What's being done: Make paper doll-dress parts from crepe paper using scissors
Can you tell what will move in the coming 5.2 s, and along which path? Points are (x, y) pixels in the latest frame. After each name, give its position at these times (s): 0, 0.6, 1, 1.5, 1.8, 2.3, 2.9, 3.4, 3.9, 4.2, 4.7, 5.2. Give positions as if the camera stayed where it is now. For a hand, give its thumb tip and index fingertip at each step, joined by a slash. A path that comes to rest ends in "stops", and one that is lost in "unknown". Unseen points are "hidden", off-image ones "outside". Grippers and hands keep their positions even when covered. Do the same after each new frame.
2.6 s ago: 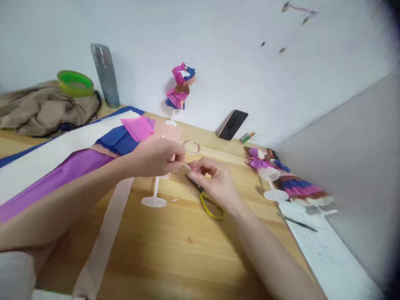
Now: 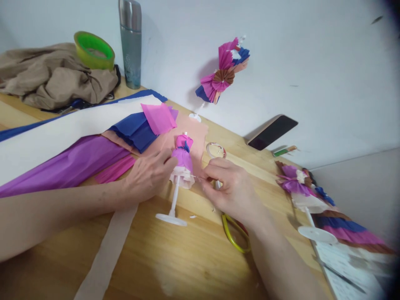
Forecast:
small strip of white tape: (193, 176) (191, 175) (192, 174) (187, 172) (188, 172) (189, 172) (184, 171) (182, 169) (180, 169) (180, 169) hidden hidden
left hand: (165, 166)/(170, 166) (165, 169)/(171, 168) (169, 167)/(170, 172) (169, 164)/(169, 172) (169, 164)/(168, 171) (172, 164)/(170, 170) stops
right hand: (203, 177)/(209, 191) (199, 174)/(203, 187) (199, 173)/(202, 186) (194, 171)/(198, 183) (196, 172)/(200, 185) (200, 173)/(201, 185) (196, 178)/(199, 189) (192, 172)/(193, 184) (191, 174)/(191, 182) (192, 176)/(194, 185) (190, 173)/(192, 182) (189, 176)/(193, 185)

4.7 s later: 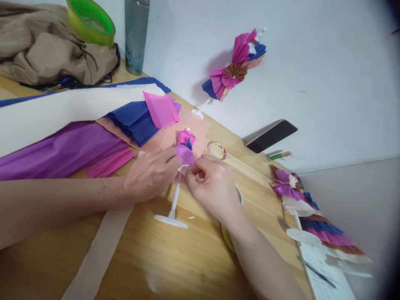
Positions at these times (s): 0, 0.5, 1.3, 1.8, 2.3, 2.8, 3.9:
left hand: (176, 163)/(179, 166) (175, 164)/(175, 169) (177, 166)/(177, 169) (174, 163)/(176, 167) (178, 165)/(177, 174) (177, 167)/(176, 176) unknown
right hand: (193, 172)/(195, 182) (192, 176)/(196, 186) (191, 172)/(195, 183) (186, 173)/(189, 182) (184, 172)/(188, 182) (184, 177)/(197, 184) (183, 176)/(184, 176)

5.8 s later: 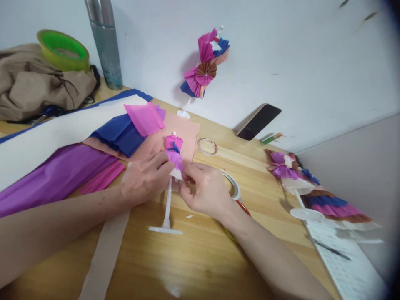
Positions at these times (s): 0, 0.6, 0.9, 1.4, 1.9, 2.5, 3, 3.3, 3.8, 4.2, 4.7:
mini mannequin in pink and purple dress with blue sash: (174, 169) (173, 170) (174, 174) (178, 175) (172, 175) (191, 176) (197, 186) (195, 185) (197, 191) (196, 192) (193, 191)
scissors with yellow and red handles: (233, 219) (233, 219) (233, 219) (233, 219) (224, 210) (265, 240) outside outside (257, 283) (256, 278) (248, 273)
left hand: (167, 168)/(172, 169) (167, 167)/(175, 166) (165, 169)/(182, 159) (168, 175)/(176, 170) (170, 205)/(153, 217) (194, 228)/(181, 233) (193, 245)/(179, 248) (191, 242)/(175, 245) (190, 244)/(176, 248) (189, 246)/(175, 250) (191, 241)/(174, 247)
right hand: (180, 181)/(183, 181) (180, 183)/(186, 184) (203, 187)/(211, 193) (229, 199)/(234, 205) (231, 217)/(228, 216) (272, 245)/(256, 224) outside/(251, 280) outside/(223, 295) outside/(225, 273) (267, 292)/(226, 271) (270, 291)/(222, 270)

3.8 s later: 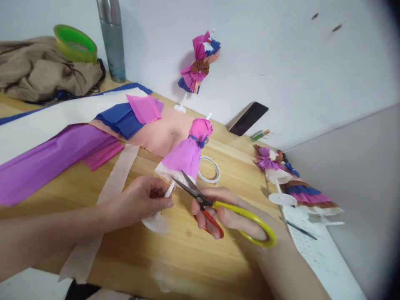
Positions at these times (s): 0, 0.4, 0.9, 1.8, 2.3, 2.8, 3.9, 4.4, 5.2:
mini mannequin in pink and purple dress with blue sash: (182, 163) (183, 164) (179, 163) (181, 164) (182, 166) (185, 167) (174, 158) (177, 158) (178, 160)
scissors with yellow and red handles: (211, 205) (212, 204) (207, 202) (211, 199) (213, 197) (214, 198) (217, 209) (214, 197) (210, 196)
left hand: (173, 201)/(162, 204) (173, 203)/(162, 206) (175, 199)/(161, 203) (174, 202)/(161, 204) (174, 203)/(160, 205) (172, 205)/(161, 206) (174, 187)/(164, 197) (176, 196)/(164, 203) (177, 198)/(162, 201)
right hand: (218, 211)/(196, 215) (216, 208)/(198, 215) (218, 208)/(195, 215) (213, 203)/(198, 211) (219, 207)/(202, 212) (217, 215)/(201, 213) (209, 242)/(217, 224) (228, 213)/(195, 209) (210, 214)/(197, 205)

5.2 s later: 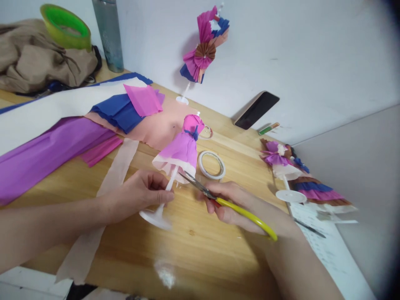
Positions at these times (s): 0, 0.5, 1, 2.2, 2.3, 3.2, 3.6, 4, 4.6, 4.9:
mini mannequin in pink and purple dress with blue sash: (179, 156) (178, 156) (179, 156) (178, 149) (181, 147) (191, 155) (198, 165) (201, 172) (202, 180) (199, 188)
scissors with yellow and red handles: (217, 199) (219, 198) (222, 198) (208, 196) (204, 191) (208, 201) stops
left hand: (178, 197)/(162, 200) (178, 195)/(162, 200) (178, 197)/(161, 200) (176, 188)/(165, 200) (173, 190)/(164, 200) (176, 192)/(176, 201) (177, 202)/(174, 212) (170, 193)/(177, 199) (167, 179)/(170, 191) (169, 187)/(174, 204)
right hand: (216, 216)/(200, 204) (213, 209)/(204, 203) (213, 212)/(209, 208) (208, 199)/(197, 175) (198, 192)/(196, 167) unknown

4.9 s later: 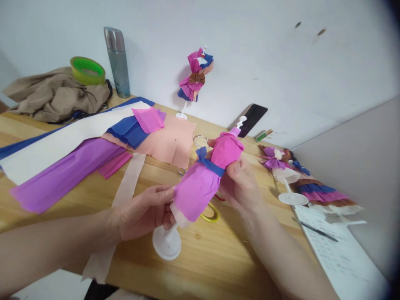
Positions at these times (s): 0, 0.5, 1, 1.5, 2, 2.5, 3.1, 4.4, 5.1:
mini mannequin in pink and purple dress with blue sash: (198, 188) (199, 185) (200, 181) (199, 177) (199, 173) (194, 173) (191, 174) (184, 179) (206, 118)
left hand: (175, 189)/(180, 204) (175, 194)/(178, 203) (175, 189)/(169, 201) (173, 180)/(166, 189) (202, 178)/(200, 172) (200, 169)/(192, 173) (196, 167)/(191, 172) (190, 161)/(183, 166) (166, 124)/(162, 135)
right hand: (231, 159)/(205, 145) (231, 158)/(216, 157) (230, 154)/(223, 151) (225, 150)/(224, 147) (209, 138)/(208, 135) (195, 161)/(197, 139) (193, 162)/(195, 142) (191, 160)/(181, 162) (202, 117)/(207, 110)

